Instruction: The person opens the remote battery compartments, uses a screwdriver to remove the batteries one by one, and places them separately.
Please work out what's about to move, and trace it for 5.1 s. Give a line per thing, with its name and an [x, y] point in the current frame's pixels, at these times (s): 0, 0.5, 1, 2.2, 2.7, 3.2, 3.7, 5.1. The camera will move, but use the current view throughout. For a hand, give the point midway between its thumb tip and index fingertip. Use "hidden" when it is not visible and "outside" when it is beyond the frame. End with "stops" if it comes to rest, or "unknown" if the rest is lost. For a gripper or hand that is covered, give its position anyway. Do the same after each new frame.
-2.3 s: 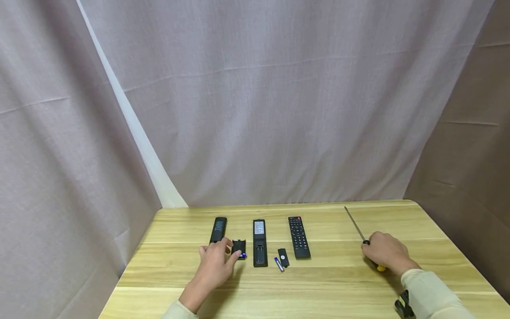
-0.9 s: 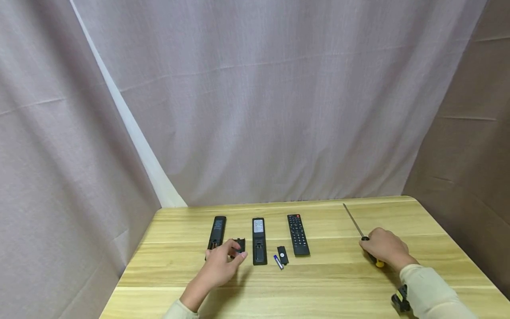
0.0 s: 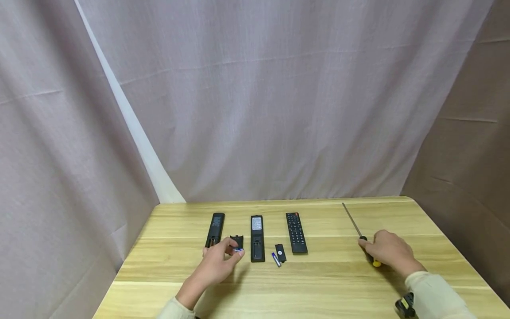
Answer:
left hand: [251, 248] [251, 248] [250, 249] [271, 246] [300, 238] [315, 225] [314, 226] [308, 223]
right hand: [374, 245] [360, 230] [337, 235] [338, 239] [341, 237] stops

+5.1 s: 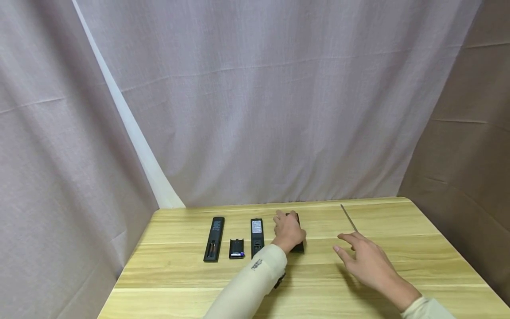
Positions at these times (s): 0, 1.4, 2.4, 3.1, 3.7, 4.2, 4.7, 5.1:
black remote control with red power button: [297, 233] [287, 230] [275, 229] [271, 225] [271, 228] [274, 227] [277, 227] [278, 227]
left hand: [308, 225] [295, 218] [278, 217] [272, 213] [272, 217] [276, 217] [281, 216] [283, 217]
right hand: [343, 240] [339, 242] [343, 245] [335, 246] [321, 242] [304, 233] [294, 228] [295, 227]

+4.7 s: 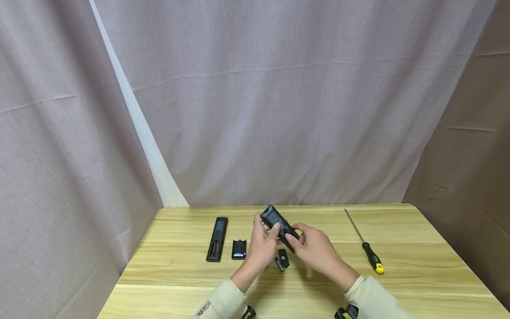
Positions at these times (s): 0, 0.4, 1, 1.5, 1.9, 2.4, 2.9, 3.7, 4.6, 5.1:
black remote control with red power button: [280, 229] [282, 228] [286, 230] [287, 231] [287, 231] [287, 231] [288, 231] [282, 228] [277, 229] [267, 228]
plain black battery cover: [291, 241] [291, 240] [291, 241] [291, 243] [291, 243] [291, 242] [291, 243] hidden hidden [309, 244]
left hand: [284, 218] [287, 219] [292, 222] [293, 223] [292, 223] [292, 222] [293, 222] [288, 221] [281, 218] [271, 219]
right hand: [297, 230] [298, 229] [299, 232] [298, 233] [297, 232] [297, 231] [296, 230] [298, 235] [297, 243] [314, 248]

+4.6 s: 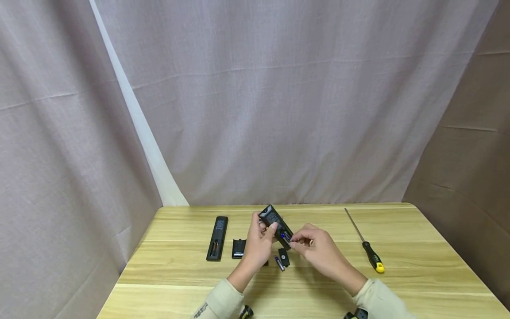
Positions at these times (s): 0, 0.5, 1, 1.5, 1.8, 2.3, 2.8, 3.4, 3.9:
black remote control with red power button: [277, 228] [268, 227] [263, 228] [262, 228] [262, 228] [262, 229] [261, 229] [264, 229] [267, 227]
plain black battery cover: hidden [309, 243] [322, 248] [328, 264] [330, 266] [329, 264] [331, 255] [333, 250] [334, 251]
left hand: [282, 218] [271, 218] [266, 218] [265, 218] [265, 218] [266, 219] [264, 218] [267, 219] [271, 216]
right hand: [298, 242] [315, 247] [328, 251] [336, 270] [337, 275] [338, 274] [345, 267] [347, 259] [346, 259]

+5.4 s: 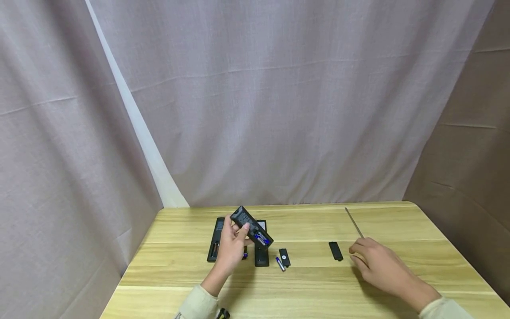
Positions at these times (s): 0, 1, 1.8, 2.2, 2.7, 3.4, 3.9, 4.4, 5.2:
black remote control with red power button: [252, 228] [254, 231] [258, 231] [258, 231] [261, 227] [267, 217] [269, 214] stops
screwdriver with black and yellow handle: [365, 241] [365, 241] [366, 242] [367, 241] [366, 240] [352, 246] [344, 255] [340, 259] [335, 259]
left hand: [255, 219] [257, 222] [259, 222] [260, 221] [262, 217] [269, 209] [269, 207] [271, 206] [274, 207]
right hand: [357, 255] [377, 244] [378, 247] [380, 245] [377, 244] [364, 254] [356, 261] [351, 265] [347, 265]

